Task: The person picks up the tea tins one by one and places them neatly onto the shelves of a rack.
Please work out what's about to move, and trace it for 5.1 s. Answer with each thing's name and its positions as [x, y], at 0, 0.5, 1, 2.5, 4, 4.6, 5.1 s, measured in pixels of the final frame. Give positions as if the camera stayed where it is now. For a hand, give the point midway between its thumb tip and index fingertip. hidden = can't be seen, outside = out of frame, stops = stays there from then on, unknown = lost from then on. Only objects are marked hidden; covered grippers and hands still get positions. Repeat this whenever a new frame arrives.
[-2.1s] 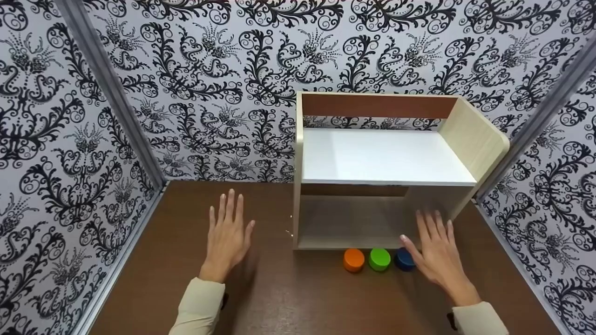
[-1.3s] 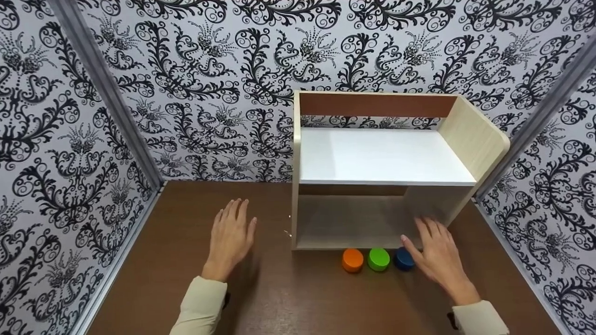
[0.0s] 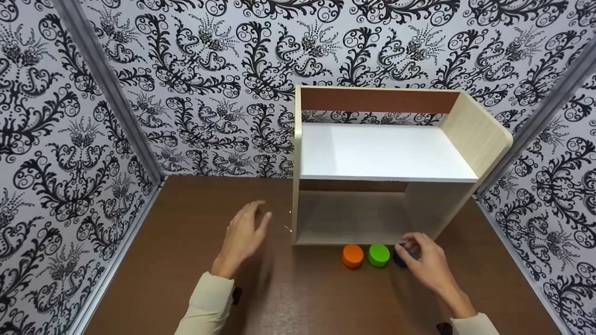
left hand: [270, 210] [280, 166] [293, 138] [305, 134] stops
right hand: [400, 246] [391, 253] [384, 259] [362, 266] [354, 258] [352, 256] [349, 256]

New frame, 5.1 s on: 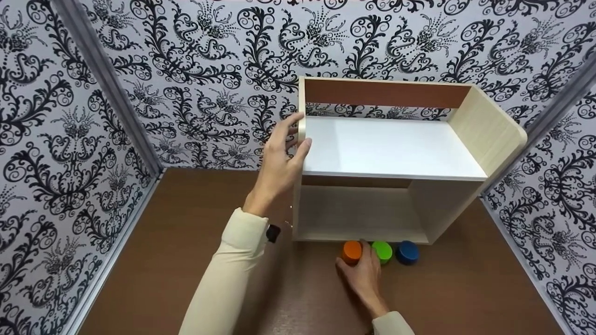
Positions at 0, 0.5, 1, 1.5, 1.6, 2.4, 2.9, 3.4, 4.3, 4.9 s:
right hand: [351, 253] [350, 254] [349, 255] [347, 255] [347, 255] [345, 257] [340, 260] [340, 263] [339, 263] [340, 258]

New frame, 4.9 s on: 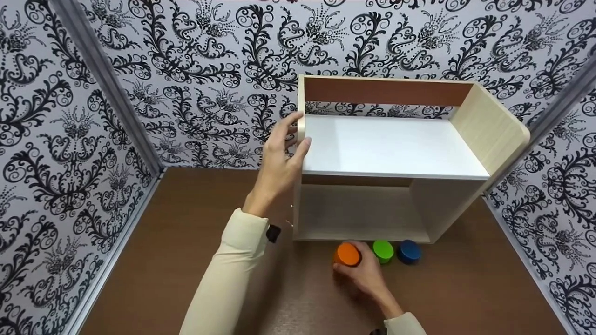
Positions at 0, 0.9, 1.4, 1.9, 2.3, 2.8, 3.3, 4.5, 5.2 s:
orange tea tin: [347, 255] [352, 246] [352, 240] [354, 230] [356, 224] [358, 208] [358, 194] [356, 151] [348, 138]
right hand: [341, 258] [344, 248] [344, 242] [344, 233] [345, 227] [348, 211] [347, 196] [346, 154] [340, 141]

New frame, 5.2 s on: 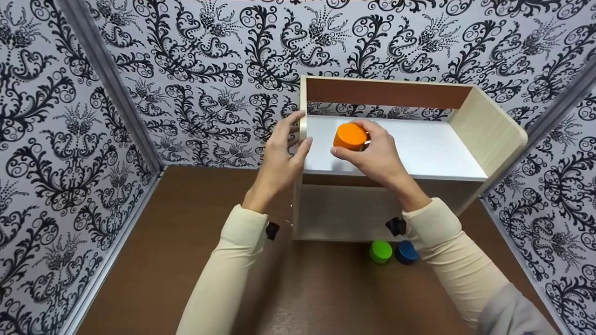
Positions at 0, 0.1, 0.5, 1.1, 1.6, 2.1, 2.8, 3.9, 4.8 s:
orange tea tin: [349, 138] [349, 137] [345, 136] [342, 140] [341, 142] [340, 145] stops
right hand: [341, 140] [340, 140] [337, 140] [337, 144] [336, 145] [335, 148] [337, 146] [356, 145] [364, 168]

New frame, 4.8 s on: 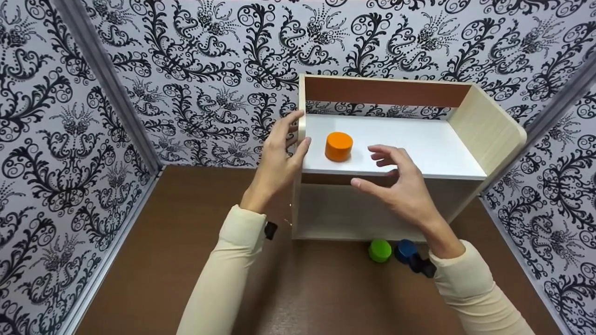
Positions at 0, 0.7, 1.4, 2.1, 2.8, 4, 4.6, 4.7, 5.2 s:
right hand: [363, 167] [373, 189] [375, 211] [372, 223] [372, 233] [383, 250] [383, 254] [382, 254] [376, 254]

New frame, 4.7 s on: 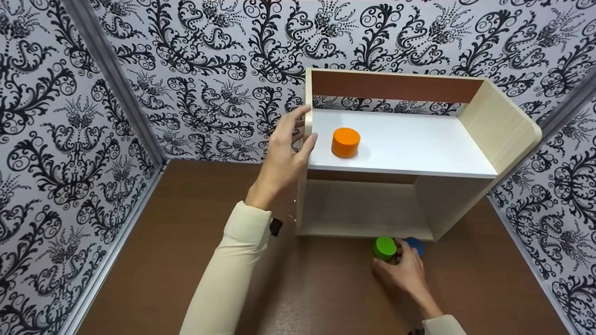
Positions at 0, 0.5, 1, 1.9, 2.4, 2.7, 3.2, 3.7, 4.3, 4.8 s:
green tea tin: [385, 248] [379, 247] [376, 245] [373, 248] [373, 247] [373, 246] [374, 243] [376, 239] [383, 230] [390, 226]
right hand: [387, 252] [381, 252] [375, 248] [368, 250] [369, 249] [369, 248] [369, 244] [370, 237] [374, 231] [380, 226]

